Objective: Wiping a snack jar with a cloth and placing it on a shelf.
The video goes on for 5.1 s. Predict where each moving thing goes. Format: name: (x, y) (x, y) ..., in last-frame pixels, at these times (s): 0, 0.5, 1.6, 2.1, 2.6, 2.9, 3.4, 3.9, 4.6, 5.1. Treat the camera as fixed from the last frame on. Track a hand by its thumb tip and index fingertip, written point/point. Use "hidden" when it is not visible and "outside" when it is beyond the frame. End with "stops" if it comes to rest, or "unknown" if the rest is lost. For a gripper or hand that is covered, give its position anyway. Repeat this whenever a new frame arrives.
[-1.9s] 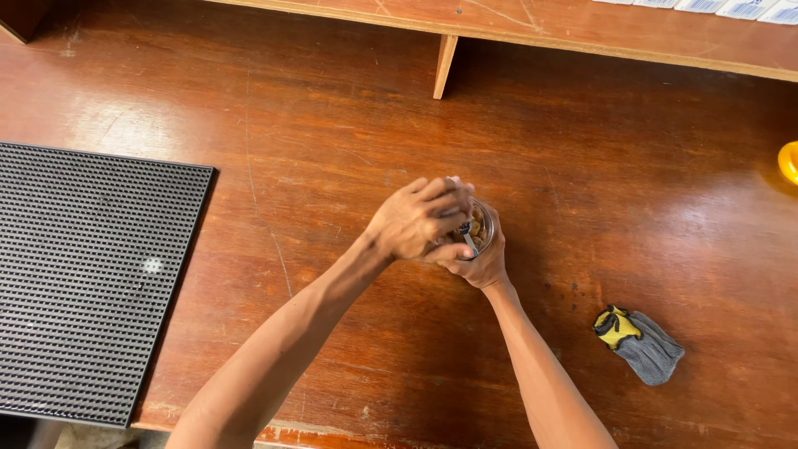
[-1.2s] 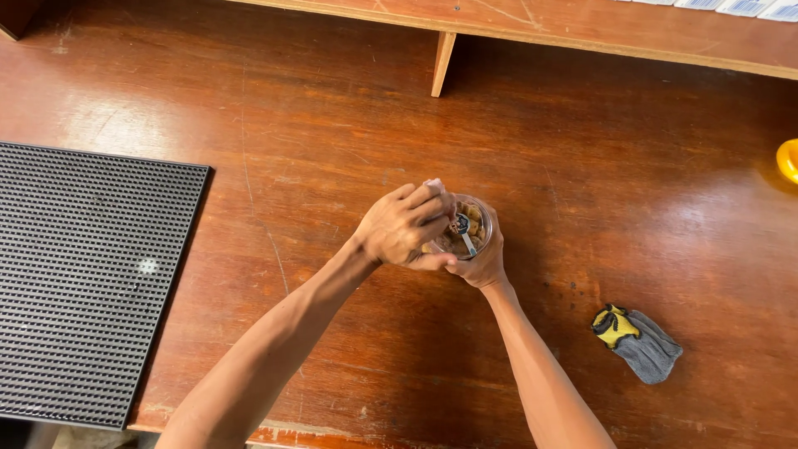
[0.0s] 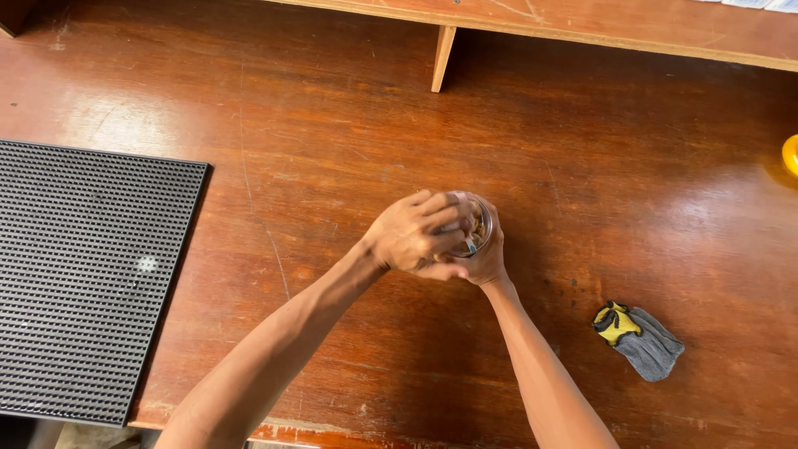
pink cloth: (459, 200) (462, 187) hidden hidden hidden hidden hidden hidden hidden (471, 188)
left hand: (472, 275)/(457, 241) (486, 270)/(469, 229) (463, 218)/(466, 205) (485, 223)/(482, 217) (463, 206)/(458, 201) (446, 206)/(447, 200) (427, 223)/(427, 222) (429, 227)/(429, 224) (470, 208)/(470, 204) (472, 209)/(486, 204)

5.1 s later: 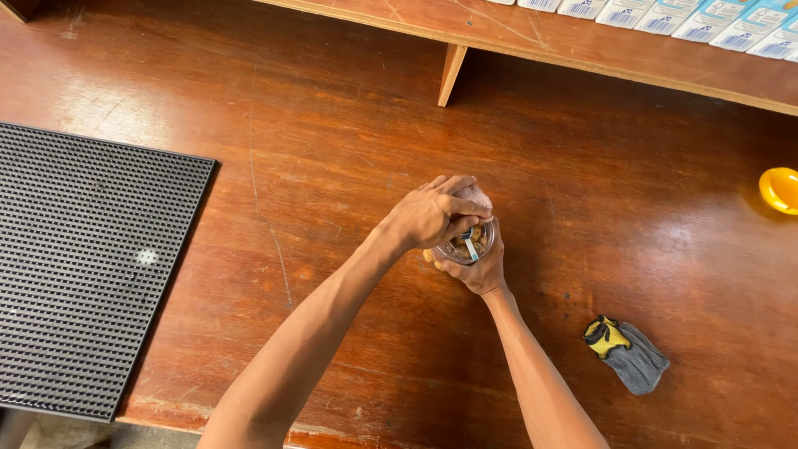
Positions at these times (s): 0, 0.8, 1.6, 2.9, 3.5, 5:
clear plastic cookie jar: (464, 242) (479, 260) stops
pink cloth: (475, 198) (464, 203) (490, 182) (285, 232) (205, 296) (243, 310)
left hand: (476, 219)/(489, 214) (457, 225)/(466, 193) (466, 203)/(463, 169) (255, 267)/(243, 246) (164, 328)/(174, 304) (178, 308)/(166, 266)
right hand: (440, 259)/(466, 214) (477, 195)/(473, 193) (506, 209)/(506, 169) (311, 250)/(274, 226) (223, 307)/(192, 298) (240, 305)/(223, 263)

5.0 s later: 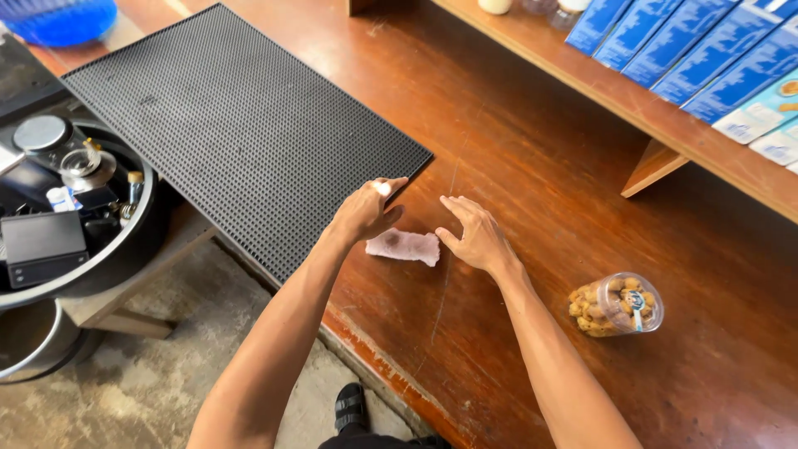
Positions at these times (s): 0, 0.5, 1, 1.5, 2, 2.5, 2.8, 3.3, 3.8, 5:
clear plastic cookie jar: (616, 306) (616, 306) (616, 306) (616, 306) (616, 306) (647, 317) (645, 321) (653, 319) (708, 295) outside
left hand: (399, 211)/(405, 182) (463, 199)/(474, 165) (554, 231)/(583, 198) (621, 278)/(656, 247) (695, 316)/(703, 247) (680, 352)/(671, 276) (679, 372)/(684, 291) (689, 367)/(685, 295) (747, 350)/(738, 273) outside
right hand: (439, 232)/(442, 199) (518, 224)/(527, 189) (610, 276)/(634, 244) (672, 325)/(709, 295) (719, 334)/(763, 301) (642, 359)/(709, 304) (623, 353)/(697, 312) (633, 347)/(692, 317) (686, 331)/(754, 297) outside

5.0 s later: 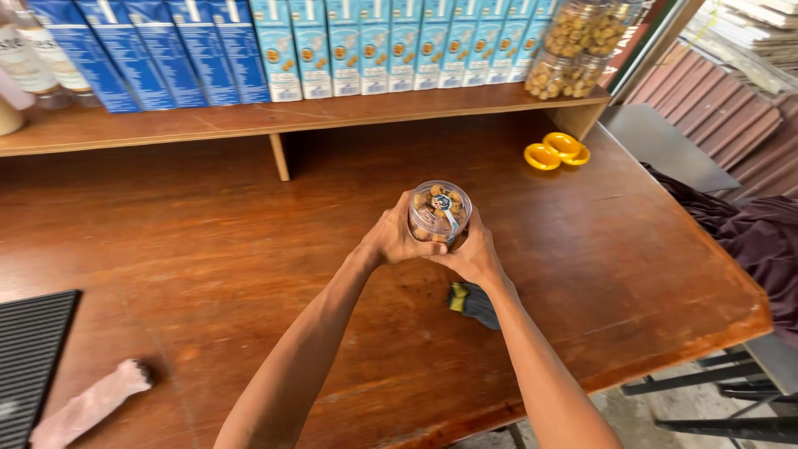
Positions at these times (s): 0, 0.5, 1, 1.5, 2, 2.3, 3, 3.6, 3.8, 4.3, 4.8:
clear plastic cookie jar: (439, 215) (537, 214) (556, 195) (554, 157) (574, 138) (578, 129) (562, 73) (550, 62) (548, 60) (545, 52) (545, 47)
left hand: (446, 249)/(428, 192) (561, 248)/(535, 194) (585, 220)/(558, 172) (582, 173)/(552, 134) (606, 154)/(572, 118) (603, 148)/(573, 108) (578, 91)/(551, 55) (563, 79)/(535, 51) (562, 77)/(533, 50) (556, 70)/(528, 47) (556, 66)/(526, 41)
right hand: (426, 253)/(456, 204) (533, 251)/(559, 207) (555, 225)/(579, 188) (555, 183)/(570, 147) (581, 163)/(586, 127) (584, 151)/(591, 117) (562, 97)/(575, 57) (546, 86)/(561, 51) (545, 87)/(558, 51) (542, 74)/(555, 57) (540, 74)/(551, 67)

